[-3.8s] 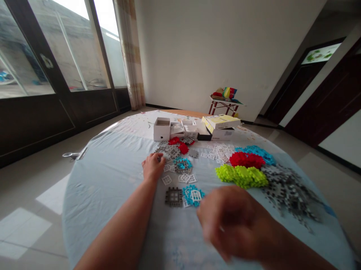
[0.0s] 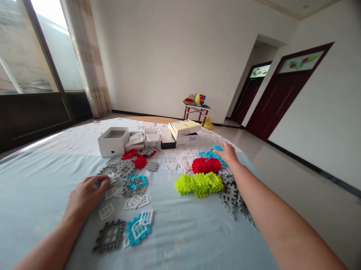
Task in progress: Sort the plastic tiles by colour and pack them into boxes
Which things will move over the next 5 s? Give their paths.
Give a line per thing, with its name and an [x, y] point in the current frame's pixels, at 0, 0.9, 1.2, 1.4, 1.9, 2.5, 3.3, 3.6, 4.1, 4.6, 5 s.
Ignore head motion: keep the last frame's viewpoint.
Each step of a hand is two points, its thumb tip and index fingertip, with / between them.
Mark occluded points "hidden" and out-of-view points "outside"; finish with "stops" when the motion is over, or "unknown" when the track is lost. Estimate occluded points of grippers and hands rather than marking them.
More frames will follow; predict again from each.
white window tile: [146, 218] [147, 210] [175, 160] hidden hidden hidden hidden hidden hidden hidden hidden
solid blue tile: [138, 230] [138, 230] [138, 230] [138, 230] [136, 233] [146, 207] [212, 151] [215, 153] hidden hidden hidden
white window tile: [138, 229] [138, 229] [138, 229] [138, 229] [140, 230] [143, 216] [147, 203] [147, 203] [151, 203] [163, 183] [180, 160]
right hand: [213, 150]/[218, 142] [148, 219]/[143, 205] [174, 166]/[171, 157] [168, 174]/[165, 167] [135, 251]/[128, 235] [146, 215]/[147, 196] [210, 154]/[212, 146] [213, 153]/[216, 145] [149, 213]/[144, 203] [157, 184]/[156, 186] [176, 162]/[173, 157]

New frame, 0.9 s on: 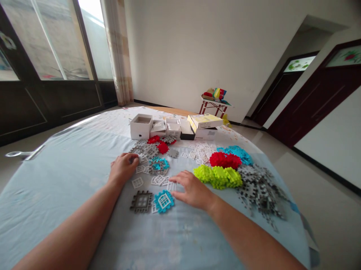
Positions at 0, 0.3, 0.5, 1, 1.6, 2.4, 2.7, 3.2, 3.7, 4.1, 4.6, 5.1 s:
white window tile: [171, 186] [197, 149] hidden hidden hidden hidden hidden hidden hidden hidden hidden hidden
solid blue tile: [164, 202] [164, 202] [164, 202] [162, 202] [169, 184] [234, 146] [237, 148] hidden hidden hidden hidden hidden
white window tile: [164, 200] [164, 200] [164, 200] [164, 201] [165, 191] [167, 182] [167, 182] [170, 183] [181, 169] [199, 150] hidden hidden
right hand: [172, 193]/[169, 181] [196, 153]/[194, 145] [191, 160]/[188, 153] [163, 215]/[157, 201] [170, 190]/[171, 175] [232, 148]/[235, 141] [235, 149]/[239, 141] [173, 189]/[169, 180] [180, 167]/[179, 169] [198, 150]/[195, 146] [163, 180]/[160, 172] [160, 174]/[158, 165]

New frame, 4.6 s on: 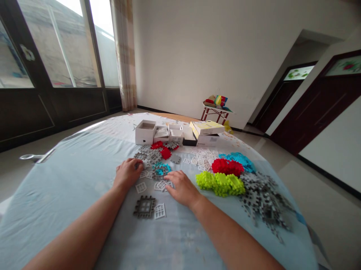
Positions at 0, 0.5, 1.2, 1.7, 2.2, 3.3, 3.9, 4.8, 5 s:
grey frame tile: [160, 174] [160, 174] [157, 172] [239, 183] hidden hidden hidden hidden hidden
blue frame tile: [164, 169] [161, 170] [164, 173] [166, 175] [166, 175] [183, 165] [238, 155] hidden hidden
right hand: [166, 186]/[163, 178] [163, 179]/[161, 171] [155, 177]/[157, 176] [249, 179]/[241, 177] [226, 172]/[221, 165] [185, 172]/[186, 160] [238, 150]/[244, 144] [163, 180]/[166, 173] [170, 171]/[170, 169]

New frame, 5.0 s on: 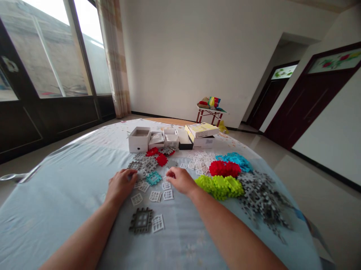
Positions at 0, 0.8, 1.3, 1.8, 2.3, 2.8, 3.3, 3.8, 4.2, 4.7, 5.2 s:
white arched window tile: [166, 185] [166, 185] [166, 185] [166, 185] [166, 187] [194, 165] hidden hidden hidden hidden hidden
white window tile: [168, 194] [168, 196] [176, 180] hidden hidden hidden hidden hidden hidden hidden hidden
white window tile: [158, 223] [158, 223] [158, 223] [158, 223] [158, 223] [158, 223] [158, 223] [159, 229] [186, 171] hidden hidden
right hand: [167, 179]/[167, 177] [169, 193]/[168, 185] [178, 183]/[175, 179] [184, 173]/[179, 167] [167, 192]/[164, 189] [194, 165]/[191, 163] [164, 213]/[162, 201] [158, 234]/[158, 222] [188, 171]/[188, 171] [176, 179]/[173, 176] [155, 207]/[152, 197]

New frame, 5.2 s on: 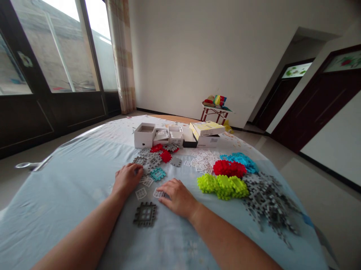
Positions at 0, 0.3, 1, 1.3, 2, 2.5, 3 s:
white window tile: [159, 193] [170, 182] [175, 183] hidden hidden hidden hidden
solid red tile: [166, 157] [166, 157] [166, 157] [167, 158] [166, 166] [168, 172] [168, 172]
bunch of red and grey tiles: [157, 149] [157, 149] [157, 149] [157, 149] [157, 149] [153, 157] [152, 173]
left hand: [142, 169]/[143, 169] [140, 168]/[141, 166] [152, 162]/[152, 158] [176, 151]/[177, 145] [163, 172]/[169, 163] [159, 153]/[157, 150] [166, 160]/[161, 165]
right hand: [159, 202]/[156, 192] [172, 187]/[168, 178] [173, 183]/[168, 180] [168, 190]/[163, 185] [165, 192]/[162, 190] [165, 192]/[160, 191] [162, 194]/[158, 192]

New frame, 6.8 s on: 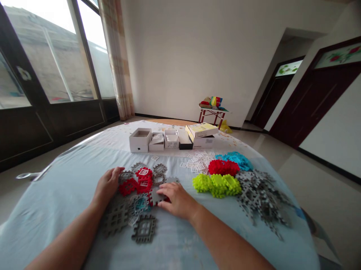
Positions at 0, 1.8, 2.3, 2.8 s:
right hand: [157, 207]/[155, 193] [209, 176]/[204, 171] [169, 203]/[167, 199] [175, 198]/[174, 187]

